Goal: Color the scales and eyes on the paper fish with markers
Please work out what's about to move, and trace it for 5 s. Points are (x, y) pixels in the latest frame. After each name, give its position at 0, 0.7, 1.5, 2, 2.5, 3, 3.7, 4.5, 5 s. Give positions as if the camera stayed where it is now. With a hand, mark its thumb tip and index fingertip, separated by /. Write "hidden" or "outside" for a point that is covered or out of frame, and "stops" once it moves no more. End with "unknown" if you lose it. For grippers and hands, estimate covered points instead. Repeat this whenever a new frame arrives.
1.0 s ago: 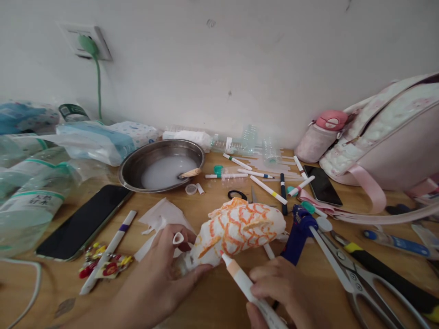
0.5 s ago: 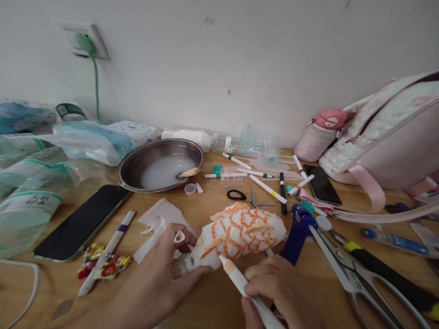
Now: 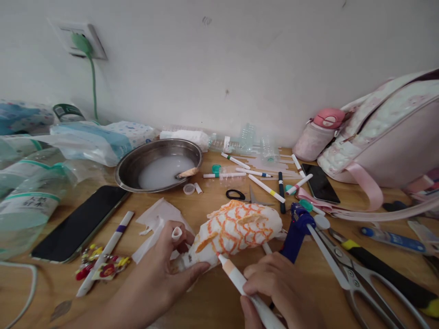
left hand: (203, 257)/(189, 250) (203, 256)/(189, 250) (207, 253)/(187, 248) (207, 252)/(187, 248) (205, 255)/(190, 248) (206, 242)/(193, 247) (206, 243)/(201, 243) (213, 242)/(195, 251) (211, 242)/(206, 239)
right hand: (250, 288)/(248, 297) (246, 286)/(243, 293) (249, 286)/(247, 297) (248, 283)/(244, 292) (256, 289)/(251, 300) (247, 288)/(241, 287) stops

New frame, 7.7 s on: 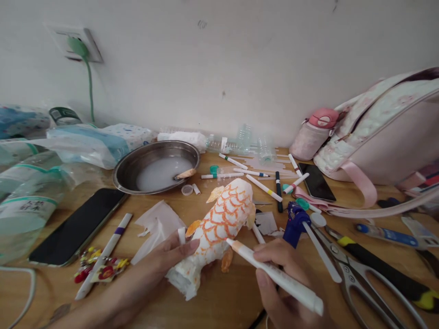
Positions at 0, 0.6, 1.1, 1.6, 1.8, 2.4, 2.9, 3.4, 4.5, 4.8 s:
white marker with orange band: (273, 272) (269, 281) (263, 276) (269, 282) (267, 282) (274, 284) (276, 285) (281, 279) (279, 276) (278, 277)
left hand: (206, 235)/(206, 246) (203, 242)/(211, 247) (200, 240)/(211, 246) (201, 245)/(210, 247) (200, 254)/(209, 247) (201, 255)/(209, 250) (198, 251)/(210, 248) (197, 250)/(208, 248) (194, 252)/(203, 256) (194, 252)/(203, 257)
right hand: (263, 268)/(255, 263) (258, 271)/(250, 268) (257, 270)/(248, 265) (261, 270)/(253, 271) (263, 271)/(253, 271) (264, 275)/(256, 275) (268, 277)/(262, 275) (267, 273)/(261, 270) stops

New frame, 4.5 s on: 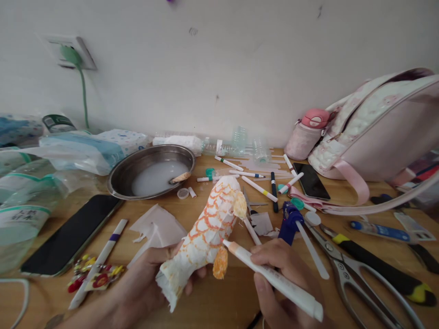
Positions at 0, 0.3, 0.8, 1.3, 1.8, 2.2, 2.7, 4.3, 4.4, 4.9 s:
paper fish with orange scales: (208, 232) (208, 232) (208, 233) (207, 233) (208, 232) (208, 232) (213, 221) hidden (230, 238) (229, 239)
white marker with orange band: (270, 275) (269, 276) (270, 273) (269, 275) (268, 274) (270, 282) (270, 289) (227, 295) (229, 293) (228, 298)
white marker cap: hidden hidden hidden hidden hidden hidden (168, 234) hidden (174, 242) (175, 244)
left hand: (188, 255)/(197, 259) (188, 255)/(197, 260) (190, 253)/(200, 259) (190, 256)/(200, 261) (189, 254)/(203, 255) (188, 253)/(203, 250) (196, 252)/(190, 237) unknown
right hand: (259, 271)/(253, 267) (258, 272)/(254, 269) (261, 267)/(254, 263) (261, 268)/(252, 263) (259, 269)/(251, 265) (260, 273)/(253, 271) (264, 281)/(257, 280) (243, 289)/(234, 291) (233, 295)/(227, 297) (217, 309)/(217, 293)

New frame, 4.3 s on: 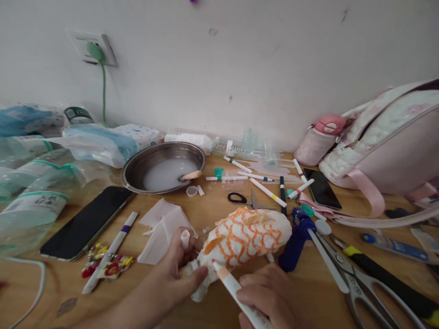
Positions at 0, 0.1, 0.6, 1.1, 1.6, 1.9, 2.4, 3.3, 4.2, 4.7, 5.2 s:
paper fish with orange scales: hidden (239, 240) (237, 241) (237, 241) (236, 240) (235, 240) (233, 237) (231, 235) (233, 238) stops
white marker with orange band: (241, 298) (242, 296) (240, 301) (248, 298) (246, 303) (245, 302) (244, 299) (262, 298) (251, 297) stops
right hand: (258, 294)/(248, 295) (247, 299)/(240, 300) (229, 312)/(228, 294) (249, 297)/(240, 293) (243, 298)/(236, 296) (245, 297)/(236, 297) (242, 294)/(234, 294) (253, 286)/(246, 290) (247, 286)/(240, 284) stops

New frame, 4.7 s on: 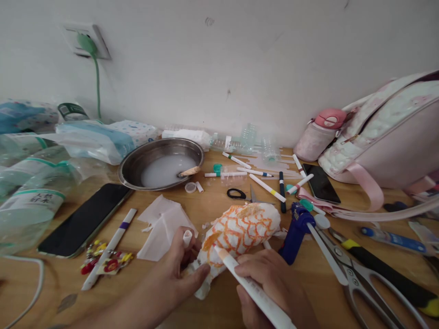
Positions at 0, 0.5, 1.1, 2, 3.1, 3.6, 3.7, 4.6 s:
white marker with orange band: (252, 289) (251, 290) (245, 296) (247, 300) (261, 293) (256, 294) (262, 297) (257, 295)
left hand: (208, 260)/(198, 251) (213, 262)/(200, 252) (213, 260)/(201, 251) (204, 250)/(197, 252) (203, 243)/(207, 238) (211, 243)/(206, 243) (210, 243)/(207, 244) (208, 249)/(210, 240)
right hand: (245, 280)/(236, 278) (246, 279)/(237, 278) (246, 285)/(235, 289) (244, 285)/(234, 289) (247, 282)/(242, 284) (254, 281)/(244, 283) (254, 283)/(244, 287) (259, 291)/(250, 290)

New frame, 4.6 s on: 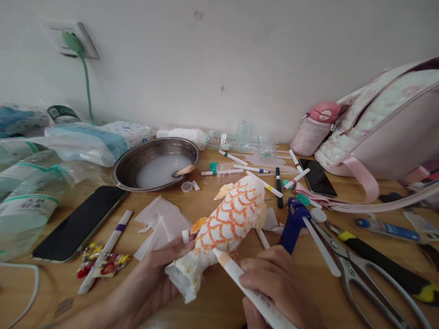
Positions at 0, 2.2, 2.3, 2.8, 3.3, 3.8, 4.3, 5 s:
white marker with orange band: (252, 291) (265, 295) (258, 295) (264, 290) (262, 291) (273, 292) (265, 293) (264, 292)
right hand: (255, 286)/(245, 286) (256, 284)/(253, 292) (255, 287)/(252, 293) (257, 282)/(252, 282) (258, 280)/(249, 281) (264, 280)/(255, 283) (267, 285)/(257, 286) (263, 284)/(255, 289)

